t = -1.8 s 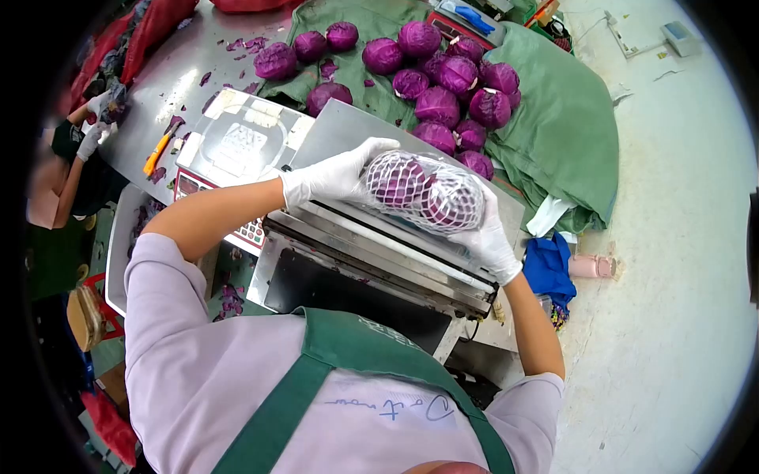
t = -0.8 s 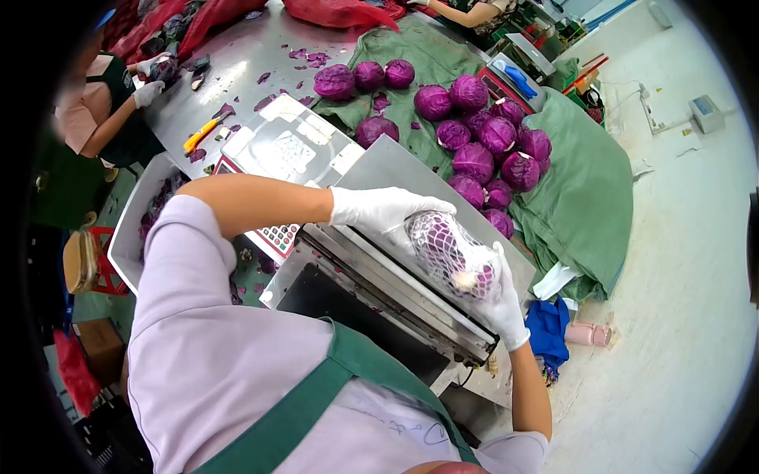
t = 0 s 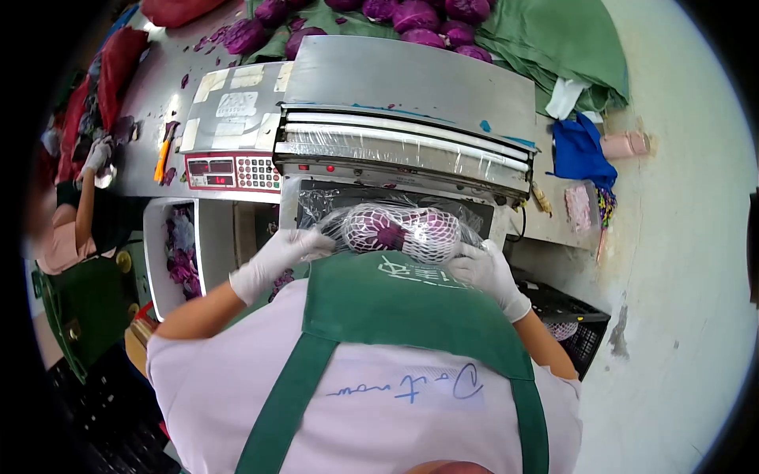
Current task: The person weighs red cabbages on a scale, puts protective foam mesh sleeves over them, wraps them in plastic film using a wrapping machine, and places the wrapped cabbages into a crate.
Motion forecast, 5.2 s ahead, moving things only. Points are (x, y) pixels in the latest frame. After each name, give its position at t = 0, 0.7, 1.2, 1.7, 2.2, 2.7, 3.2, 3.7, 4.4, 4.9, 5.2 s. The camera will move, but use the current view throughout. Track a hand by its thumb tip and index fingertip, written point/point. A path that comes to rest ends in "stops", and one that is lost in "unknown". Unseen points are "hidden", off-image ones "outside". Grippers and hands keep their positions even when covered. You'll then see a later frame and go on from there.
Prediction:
netted pair of red cabbages: (401, 231) (408, 270) (408, 331) (444, 330) (541, 381) (537, 309) hidden hidden hidden hidden hidden
red cabbage: (244, 37) (244, 37) (244, 37) (244, 37) (244, 37) (244, 37) (244, 37) (251, 28) (219, 100) stops
left hand: (321, 230)/(334, 238) (358, 276)/(359, 270) (426, 310)/(439, 261) (442, 320)/(478, 289) (555, 385)/(560, 360) (408, 301)/(411, 280) (230, 98)/(208, 73) (250, 39)/(240, 13) (232, 111)/(189, 96) (222, 124)/(194, 95) (200, 148)/(174, 120)
right hand: (471, 246)/(448, 251) (449, 281)/(447, 281) (421, 298)/(405, 295) (468, 337)/(455, 331) (564, 383)/(554, 363) (536, 306)/(527, 298) (522, 247)/(540, 239) (515, 244)/(516, 245) (529, 232)/(533, 230) (573, 145)/(572, 140) (556, 105)/(553, 102)

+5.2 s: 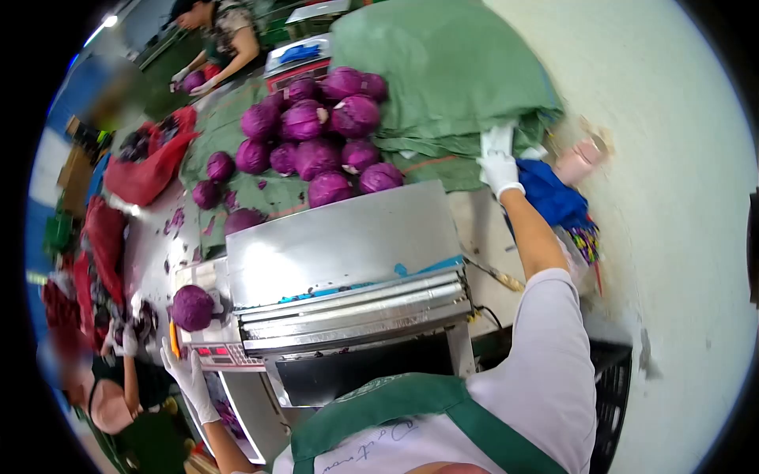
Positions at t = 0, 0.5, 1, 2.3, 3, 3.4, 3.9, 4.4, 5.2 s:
red cabbage: (192, 307) (192, 307) (192, 307) (210, 299) (244, 437) (321, 442) (317, 266) (318, 271) (294, 279)
white foam mesh sleeve: (498, 142) (492, 96) (314, 434) (196, 307) (224, 448) (303, 455) (319, 276) (319, 272) (296, 278)
left hand: (193, 354)/(165, 339) (195, 368)/(178, 358) (236, 396)/(231, 378) (197, 321)/(206, 310) (200, 406)/(206, 401) (243, 413)/(260, 398) (294, 243)/(300, 223) (286, 250)/(300, 244) (228, 332)/(234, 335)
right hand: (490, 168)/(486, 165) (487, 101)/(483, 94) (273, 380)/(268, 374) (186, 273)/(197, 283) (247, 396)/(249, 393) (347, 391)/(316, 399) (326, 217)/(329, 207) (356, 223)/(350, 221) (412, 316)/(418, 319)

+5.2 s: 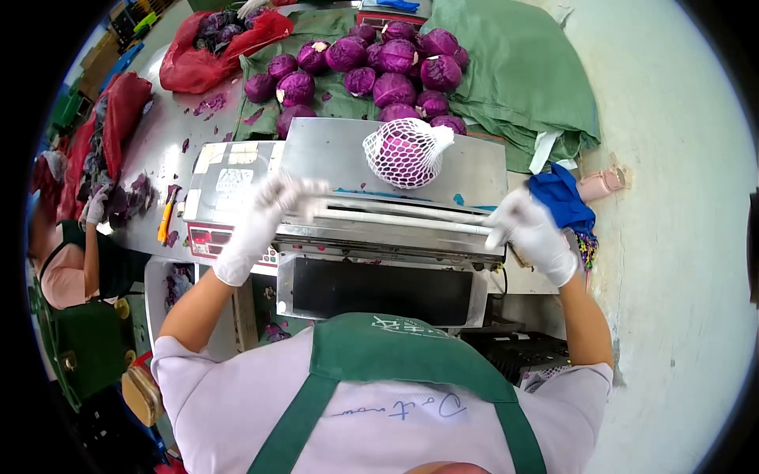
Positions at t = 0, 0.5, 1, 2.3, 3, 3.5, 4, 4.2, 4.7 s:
red cabbage: (404, 153) (409, 151) (402, 292) (389, 362) (461, 423) (517, 422) (525, 394) hidden hidden
white foam mesh sleeve: (407, 153) (409, 151) (402, 292) (389, 362) (461, 423) (517, 422) (525, 394) hidden hidden
left hand: (298, 184)/(301, 192) (401, 171)/(397, 122) (383, 261)/(404, 292) (383, 336)/(389, 327) (497, 432)/(496, 413) (516, 416)/(510, 396) (470, 386)/(471, 372) (430, 386)/(437, 363) (270, 122)/(249, 91)
right hand: (496, 217)/(501, 221) (421, 181)/(434, 118) (428, 281)/(397, 274) (415, 341)/(422, 334) (494, 453)/(502, 416) (536, 429)/(522, 419) (535, 396)/(540, 390) (541, 385)/(561, 377) (492, 296)/(489, 295)

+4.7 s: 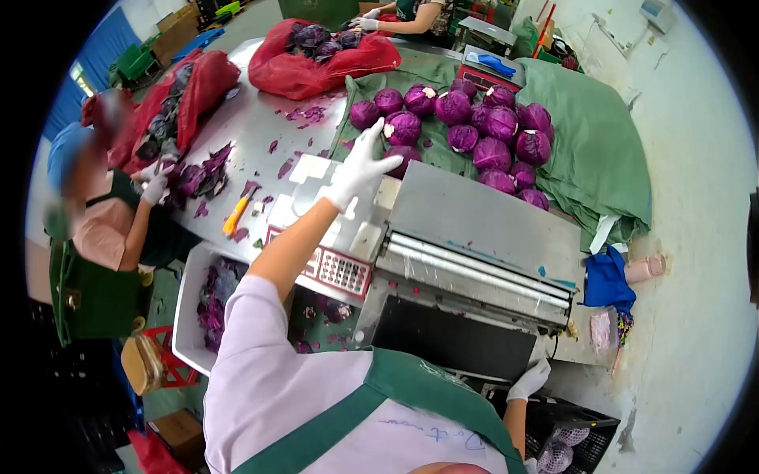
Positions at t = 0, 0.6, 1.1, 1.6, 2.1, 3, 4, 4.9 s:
red cabbage: (402, 128) (398, 128) (333, 168) (331, 200) (327, 201) (327, 201) (327, 201) (312, 238)
white foam mesh sleeve: (604, 232) (604, 232) (604, 232) (604, 232) (604, 239) (538, 370) (396, 264) (320, 244)
left hand: (398, 160)/(382, 121) (403, 112)/(384, 115) (339, 172)/(308, 154) (338, 218)/(304, 190) (303, 252)/(267, 231) (492, 308)/(487, 300) (329, 252)/(340, 257) (267, 234)/(311, 227)
right hand: (545, 358)/(540, 357) (544, 362)/(534, 366) (543, 360)/(533, 364) (599, 303)/(598, 300) (595, 234)/(596, 229) (509, 308)/(496, 288) (378, 218)/(370, 220) (340, 201)/(335, 207)

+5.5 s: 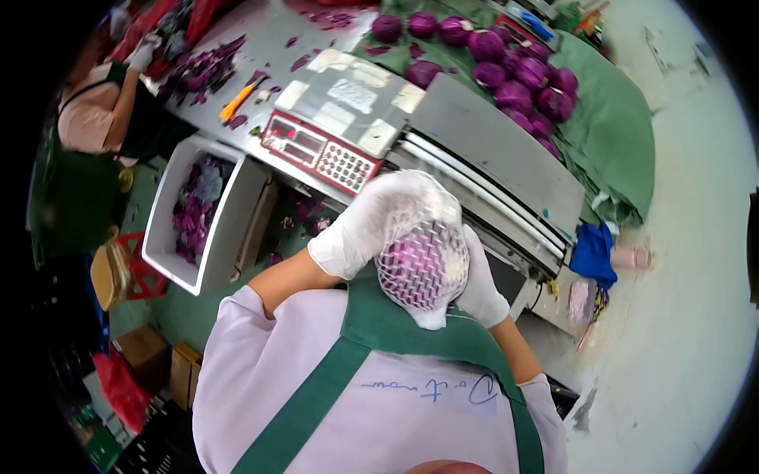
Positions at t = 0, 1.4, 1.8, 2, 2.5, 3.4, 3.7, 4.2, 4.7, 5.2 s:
red cabbage: (422, 265) (542, 161) (542, 161) (546, 155) (479, 266) (441, 307) (456, 338) (451, 355) (495, 455) hidden
white foam mesh sleeve: (422, 261) (542, 161) (542, 161) (546, 155) (479, 266) (441, 307) (456, 338) (451, 355) (495, 455) hidden
left hand: (418, 183)/(440, 192) (456, 169)/(474, 169) (529, 153)/(554, 109) (545, 153)/(539, 127) (444, 240)/(469, 260) (415, 300)/(414, 300) (457, 318)/(464, 307) (461, 295)/(458, 312) (524, 430)/(513, 414) (489, 319)/(498, 297)
right hand: (464, 225)/(425, 220) (542, 241)/(543, 242) (581, 179)/(585, 149) (543, 185)/(561, 146) (522, 263)/(488, 246) (456, 317)/(449, 318) (485, 301)/(481, 292) (510, 346)/(500, 334) (505, 467)/(502, 454) (545, 384)/(565, 380)

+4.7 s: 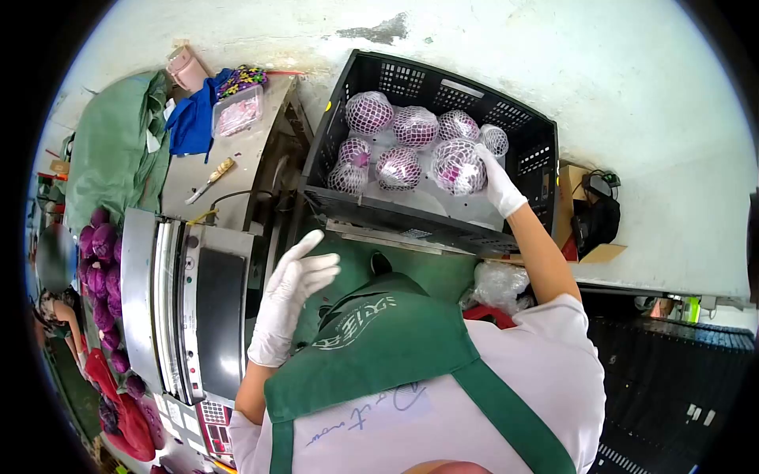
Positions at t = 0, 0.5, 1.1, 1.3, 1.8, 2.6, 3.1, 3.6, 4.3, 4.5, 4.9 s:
red cabbage: (102, 315) (102, 315) (100, 314) (100, 312) (136, 415) (170, 426) (170, 426) (170, 426) (174, 426) (178, 445) (192, 451)
white foam mesh sleeve: hidden hidden (146, 144) (146, 144) (146, 144) (85, 219) (147, 344) (186, 406) (171, 424) (173, 441) (194, 445)
left hand: (292, 262)/(314, 238) (193, 372)/(186, 351) (90, 317)/(107, 343) (93, 309)/(105, 337) (135, 414)/(126, 426) (132, 417)/(130, 412) (141, 371)/(142, 368) (163, 440)/(163, 432) (185, 432)/(185, 431) (182, 450)/(177, 434) (177, 462)/(173, 458)
right hand: (480, 145)/(460, 150) (278, 182)/(259, 156) (253, 207)/(257, 208) (261, 204)/(261, 208) (202, 177)/(201, 171) (85, 212)/(87, 209) (135, 365)/(147, 365) (156, 402)/(157, 398) (157, 423)/(173, 429) (152, 439)/(158, 438) (172, 423)/(183, 418)

